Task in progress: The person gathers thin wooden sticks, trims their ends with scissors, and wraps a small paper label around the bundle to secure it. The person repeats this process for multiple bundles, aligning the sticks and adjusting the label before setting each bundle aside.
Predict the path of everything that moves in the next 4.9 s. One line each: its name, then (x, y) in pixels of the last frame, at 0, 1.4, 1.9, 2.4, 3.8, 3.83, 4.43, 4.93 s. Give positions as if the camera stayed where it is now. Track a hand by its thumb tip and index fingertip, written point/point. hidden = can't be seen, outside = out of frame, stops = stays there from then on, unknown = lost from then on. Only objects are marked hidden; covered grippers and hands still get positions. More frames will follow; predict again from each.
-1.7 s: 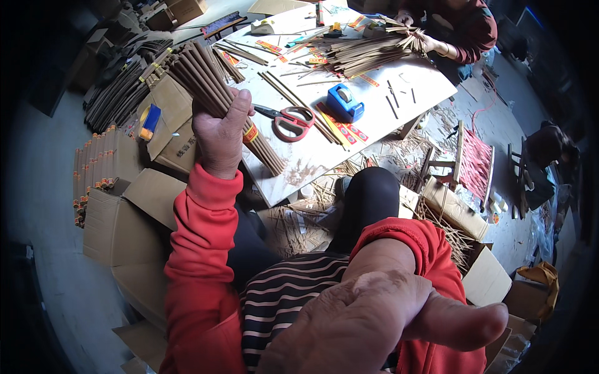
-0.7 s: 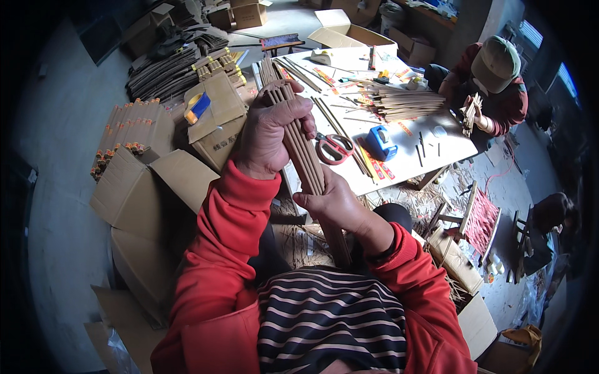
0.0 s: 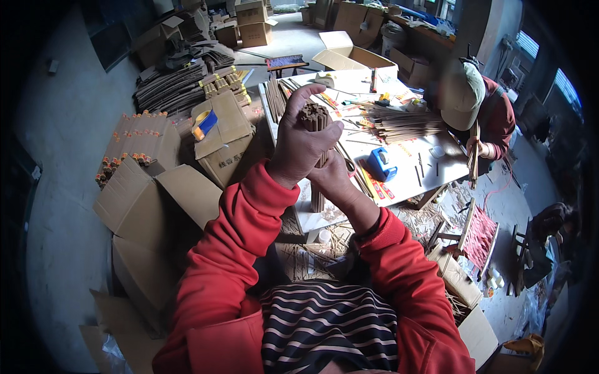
bundle of thin brown sticks: (316, 154) (317, 166) (311, 158) (318, 179) (314, 155) (315, 155) (312, 162) (311, 190)
left hand: (342, 125)/(326, 88) (346, 152)/(333, 141) (338, 148)/(327, 138) (349, 173)/(336, 157) (335, 146)/(329, 143) (335, 146)/(329, 143) (328, 130)/(318, 127) (319, 123)/(307, 122)
right hand: (294, 169)/(300, 147) (296, 178)/(298, 154) (291, 179)/(296, 152) (301, 188)/(305, 161) (291, 172)/(297, 151) (291, 172)/(298, 150) (292, 179)/(295, 169) (292, 202)/(298, 195)

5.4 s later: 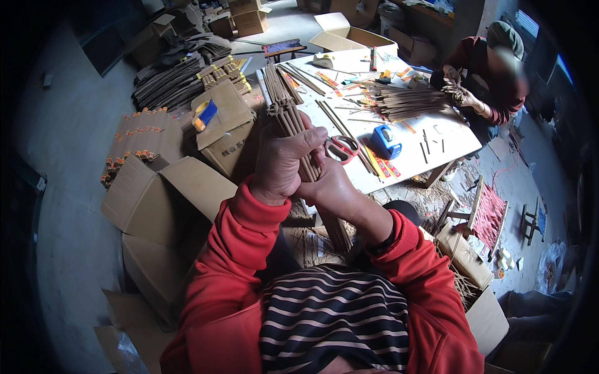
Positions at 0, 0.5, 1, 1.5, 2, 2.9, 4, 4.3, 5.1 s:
bundle of thin brown sticks: (312, 173) (255, 198) (292, 222) (298, 223) (292, 225) (287, 226) (296, 232) (300, 234) (303, 238)
red and yellow paper label: (374, 163) (374, 163) (374, 163) (375, 151) (378, 141) (328, 225) (325, 201) (316, 205) (318, 203)
left hand: (323, 129)/(314, 129) (294, 185)/(284, 176) (319, 217)/(310, 215) (323, 220)/(316, 218) (313, 220)/(306, 215) (309, 223)/(315, 196) (326, 227)/(328, 217) (330, 227)/(331, 217) (330, 231)/(336, 219)
right hand: (292, 188)/(294, 171) (363, 152)/(366, 151) (379, 170)/(384, 169) (381, 170)/(389, 168) (378, 159)/(380, 162) (325, 233)/(325, 231) (341, 219)/(339, 223) (335, 217)/(330, 222) (329, 216)/(335, 221)

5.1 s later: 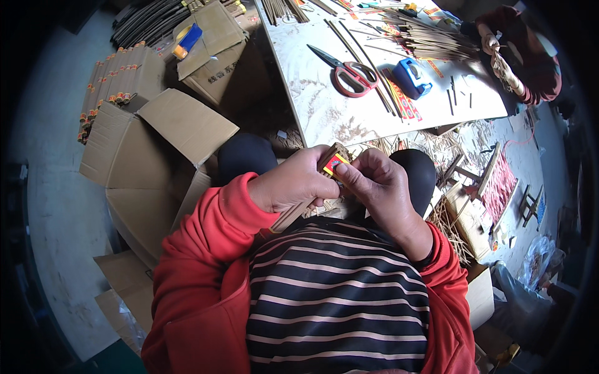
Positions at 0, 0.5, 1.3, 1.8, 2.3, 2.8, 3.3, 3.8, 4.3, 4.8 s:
bundle of thin brown sticks: (304, 194) (302, 199) (309, 198) (310, 195) (320, 198) (328, 211) (332, 218) (330, 220) stops
red and yellow paper label: (335, 165) (338, 165) (338, 172) (341, 169) (348, 165) (363, 187) (351, 184) (362, 203) (372, 217) (371, 228)
left hand: (340, 190)/(347, 172) (332, 155)/(341, 172) (329, 152)/(338, 177) (335, 156)/(340, 170) (349, 172)/(347, 140) (357, 181)/(346, 136) (365, 193)/(362, 156) (364, 199)/(373, 162) (354, 192)/(378, 169) (364, 192)/(388, 178)
right hand: (341, 169)/(347, 176) (339, 170)/(348, 177) (342, 176)/(353, 179) (345, 169)/(366, 161) (356, 182)/(348, 179) (365, 201)/(355, 185) (369, 205)/(360, 192) (372, 211)/(360, 191) (374, 215)/(360, 202) (392, 225)/(376, 217)

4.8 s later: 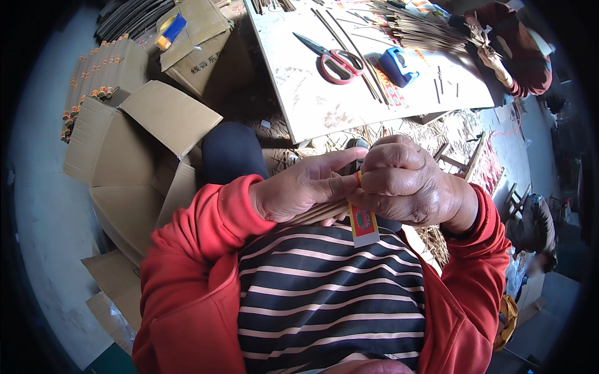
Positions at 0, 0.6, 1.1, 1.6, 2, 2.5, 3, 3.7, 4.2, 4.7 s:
bundle of thin brown sticks: (316, 209) (300, 193) (312, 192) (311, 194) (307, 199) (315, 204) (340, 190) (383, 147) (311, 71) (305, 74)
red and yellow paper label: (362, 213) (345, 176) (336, 170) (322, 177) (321, 187) (327, 200) (354, 174) (400, 163) (295, 31) (303, 57)
left hand: (355, 177)/(377, 163) (336, 161)/(328, 127) (332, 162)/(334, 154) (314, 159)/(320, 161) (309, 161)/(318, 168) (313, 167)/(334, 183) (351, 157)/(345, 140) (364, 160)/(382, 108) (256, 19)/(304, 27) (285, 50)/(308, 51)
right hand: (384, 209)/(368, 202) (364, 188)/(366, 159) (343, 182)/(344, 177) (340, 191)/(336, 181) (342, 204)/(343, 188) (345, 221)/(342, 168) (362, 207)/(379, 154) (400, 203)/(435, 139) (419, 28)/(405, 29) (404, 66)/(408, 76)

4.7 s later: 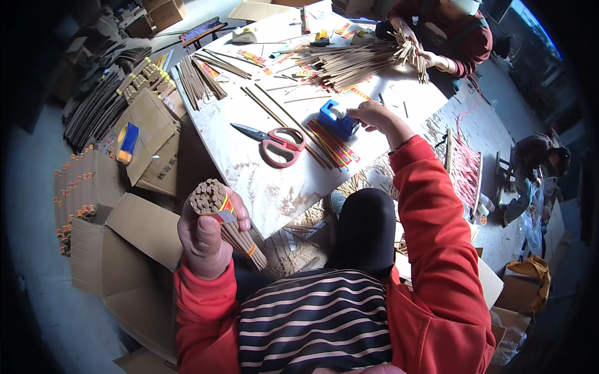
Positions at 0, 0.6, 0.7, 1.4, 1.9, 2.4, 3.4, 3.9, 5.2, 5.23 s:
bundle of thin brown sticks: (229, 226) (235, 232) (239, 233) (238, 236) (247, 247) (264, 254) (255, 270) (262, 246) (272, 282) (273, 283)
red and yellow paper label: (222, 210) (229, 211) (233, 211) (231, 202) (265, 193) (292, 209) (269, 204) (276, 192) (292, 218) (294, 219)
left hand: (201, 223)/(228, 191) (212, 221)/(235, 197) (215, 221)/(237, 198) (215, 210)/(238, 185) (289, 207)/(275, 181) (319, 224)/(310, 191) (291, 219)/(283, 200) (293, 203)/(284, 190) (303, 239)/(302, 198) (304, 240)/(302, 196)
right hand: (345, 112)/(353, 119) (349, 118)/(348, 118) (350, 121)/(350, 121) (355, 127)/(356, 130) (322, 233)/(321, 215) (321, 229)/(322, 209) (361, 130)/(359, 132) (346, 122)/(351, 128) (308, 244)/(300, 182) (306, 246)/(299, 185)

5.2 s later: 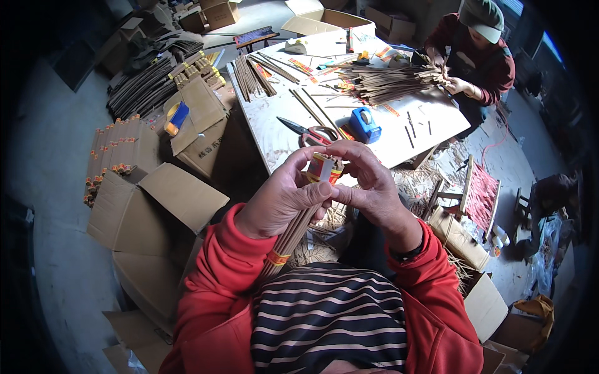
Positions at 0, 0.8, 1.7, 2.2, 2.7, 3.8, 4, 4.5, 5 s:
bundle of thin brown sticks: (297, 220) (299, 220) (308, 227) (307, 222) (310, 225) (305, 220) stops
red and yellow paper label: (324, 170) (332, 177) (386, 160) (373, 169) (371, 191) (337, 180) (341, 179) (331, 177) (333, 179)
left hand: (330, 177)/(332, 157) (337, 184)/(322, 145) (346, 206)/(336, 155) (347, 193)/(344, 187) (352, 199)/(352, 187) (341, 198)/(342, 180) (339, 200)/(343, 185) (334, 193)/(339, 179) (326, 174)/(342, 179)
right hand: (330, 196)/(331, 148) (349, 199)/(355, 194) (381, 161)/(393, 147) (420, 161)/(477, 132) (363, 207)/(360, 189) (340, 187)/(347, 188) (344, 186)/(344, 189) (329, 180)/(333, 185) (332, 180)/(344, 190)

